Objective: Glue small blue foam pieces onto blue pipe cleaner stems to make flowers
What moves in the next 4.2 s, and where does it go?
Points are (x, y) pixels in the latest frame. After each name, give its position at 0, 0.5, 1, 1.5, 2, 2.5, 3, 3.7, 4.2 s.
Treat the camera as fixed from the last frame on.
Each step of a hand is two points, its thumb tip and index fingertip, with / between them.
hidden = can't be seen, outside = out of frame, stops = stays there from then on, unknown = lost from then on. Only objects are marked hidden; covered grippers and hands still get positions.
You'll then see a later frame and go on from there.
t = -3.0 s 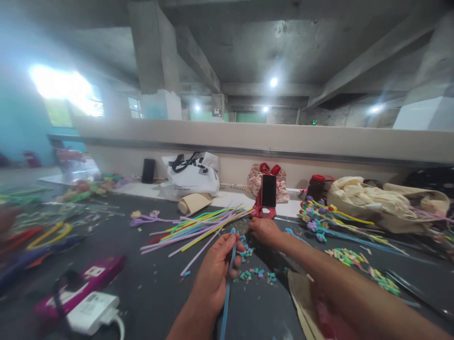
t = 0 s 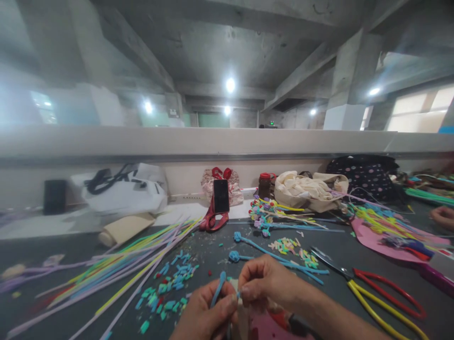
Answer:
blue pipe cleaner stem: (216, 297) (216, 294) (216, 292) (206, 333) (221, 302) outside outside outside outside
small blue foam piece: (238, 295) (246, 307) (237, 289) (236, 284) (235, 283) (233, 282) (232, 281) hidden hidden
right hand: (241, 298)/(242, 297) (251, 309)/(251, 308) (242, 266)/(246, 283) (237, 297)/(226, 278) (234, 295)/(233, 296) (244, 267)/(249, 273) (236, 281)/(235, 285) (232, 293)/(234, 296) (279, 321)/(280, 324)

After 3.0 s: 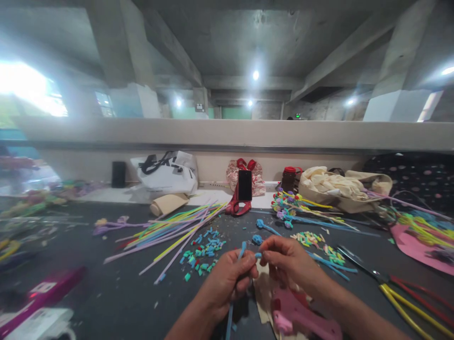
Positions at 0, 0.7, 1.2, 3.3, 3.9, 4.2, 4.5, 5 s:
blue pipe cleaner stem: (233, 291) (234, 296) (234, 299) (254, 308) (258, 307) (259, 290) (254, 285) (261, 282)
pink hot glue gun: (296, 312) (296, 312) (296, 312) (289, 304) (332, 251) (329, 247) (323, 257) (309, 263)
left hand: (257, 254)/(256, 273) (260, 261)/(256, 275) (264, 261)/(257, 274) (266, 283)/(265, 290) (267, 289)/(266, 298) (267, 272)/(264, 281) (261, 256)/(259, 266) (263, 257)/(263, 269)
right hand: (262, 255)/(260, 259) (259, 263)/(260, 267) (301, 295)/(301, 298) (313, 329)/(305, 316) (341, 260)/(330, 262) (338, 256)/(325, 263) (323, 270)/(305, 274) (303, 280)/(294, 287)

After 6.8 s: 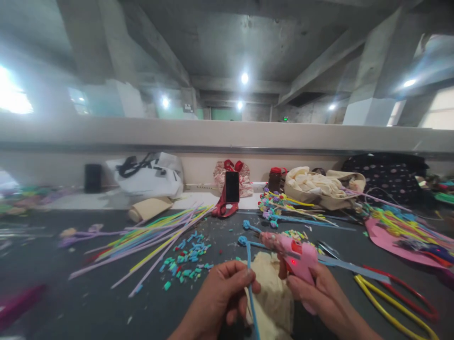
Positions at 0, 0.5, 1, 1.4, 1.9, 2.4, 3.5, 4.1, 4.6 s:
blue pipe cleaner stem: (250, 293) (243, 285) (242, 281) (242, 280) (242, 280) (235, 282) (205, 310) (224, 291) (226, 285)
pink hot glue gun: (298, 258) (301, 263) (304, 269) (304, 267) (300, 270) (295, 270) (286, 303) stops
left hand: (255, 268)/(254, 285) (248, 263)/(250, 269) (248, 263)/(249, 268) (249, 264)/(250, 268) (248, 263)/(249, 268) (238, 255)/(243, 260) (230, 253)/(234, 254) (242, 260)/(244, 268) (240, 258)/(241, 277)

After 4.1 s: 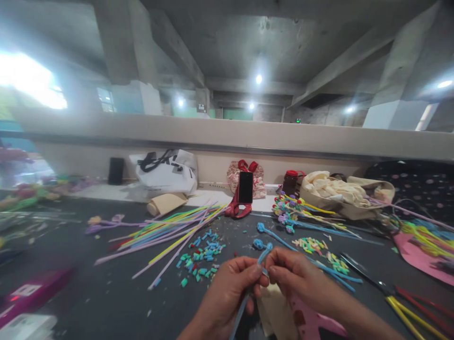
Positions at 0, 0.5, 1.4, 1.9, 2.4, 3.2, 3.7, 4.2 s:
blue pipe cleaner stem: (246, 296) (247, 290) (266, 268) (267, 271) (266, 272) (267, 275) (269, 278) (269, 279)
small blue foam piece: (265, 271) (263, 271) (272, 267) (277, 266) (275, 267) (278, 268) (280, 273) (280, 274)
left hand: (264, 266)/(266, 274) (261, 263)/(263, 283) (272, 268)/(269, 283) (273, 273)/(272, 290) (272, 273)/(272, 288) (270, 276)/(276, 291) (272, 280)/(280, 298) (272, 280)/(278, 296)
right hand: (267, 270)/(270, 281) (268, 275)/(267, 276) (289, 251)/(287, 257) (283, 262)/(283, 270) (282, 266)/(279, 272) (287, 283)/(268, 258) (285, 284)/(275, 276) (282, 285)/(274, 277)

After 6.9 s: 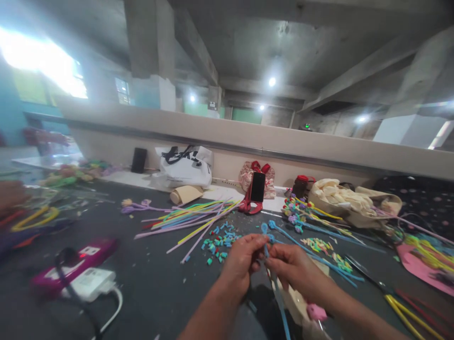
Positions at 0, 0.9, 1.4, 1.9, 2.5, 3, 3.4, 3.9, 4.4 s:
blue pipe cleaner stem: (276, 288) (237, 282) (238, 278) (245, 274) (280, 270) (292, 269) (289, 273) (293, 279) (287, 282)
small blue foam piece: (256, 222) (242, 213) (246, 217) (253, 222) (281, 236) (287, 235) (285, 236) (289, 239) (287, 243)
left hand: (269, 239)/(267, 244) (242, 223)/(244, 224) (247, 227)/(248, 228) (256, 231)/(256, 234) (284, 244)/(281, 249) (293, 245)/(292, 249) (291, 245)/(291, 253) (295, 248)/(295, 261) (293, 253)/(292, 262)
right hand: (264, 262)/(276, 274) (274, 258)/(268, 262) (261, 250)/(262, 249) (263, 248)/(260, 249) (292, 242)/(294, 245) (293, 238)/(293, 248) (292, 244)/(289, 251) (295, 245)/(295, 256) (336, 303)/(329, 290)

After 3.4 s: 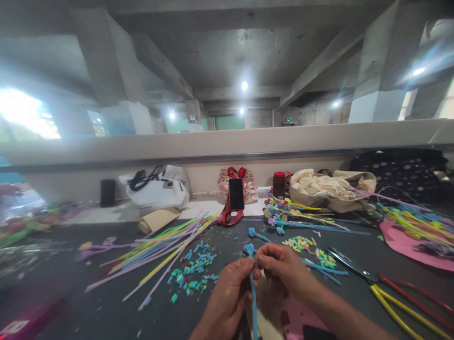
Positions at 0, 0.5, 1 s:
blue pipe cleaner stem: (254, 295) (258, 302) (254, 306)
left hand: (256, 259)/(258, 269) (260, 262)/(261, 278) (261, 267)/(261, 278)
right hand: (256, 258)/(257, 265) (257, 259)/(261, 271) (313, 317)/(305, 302)

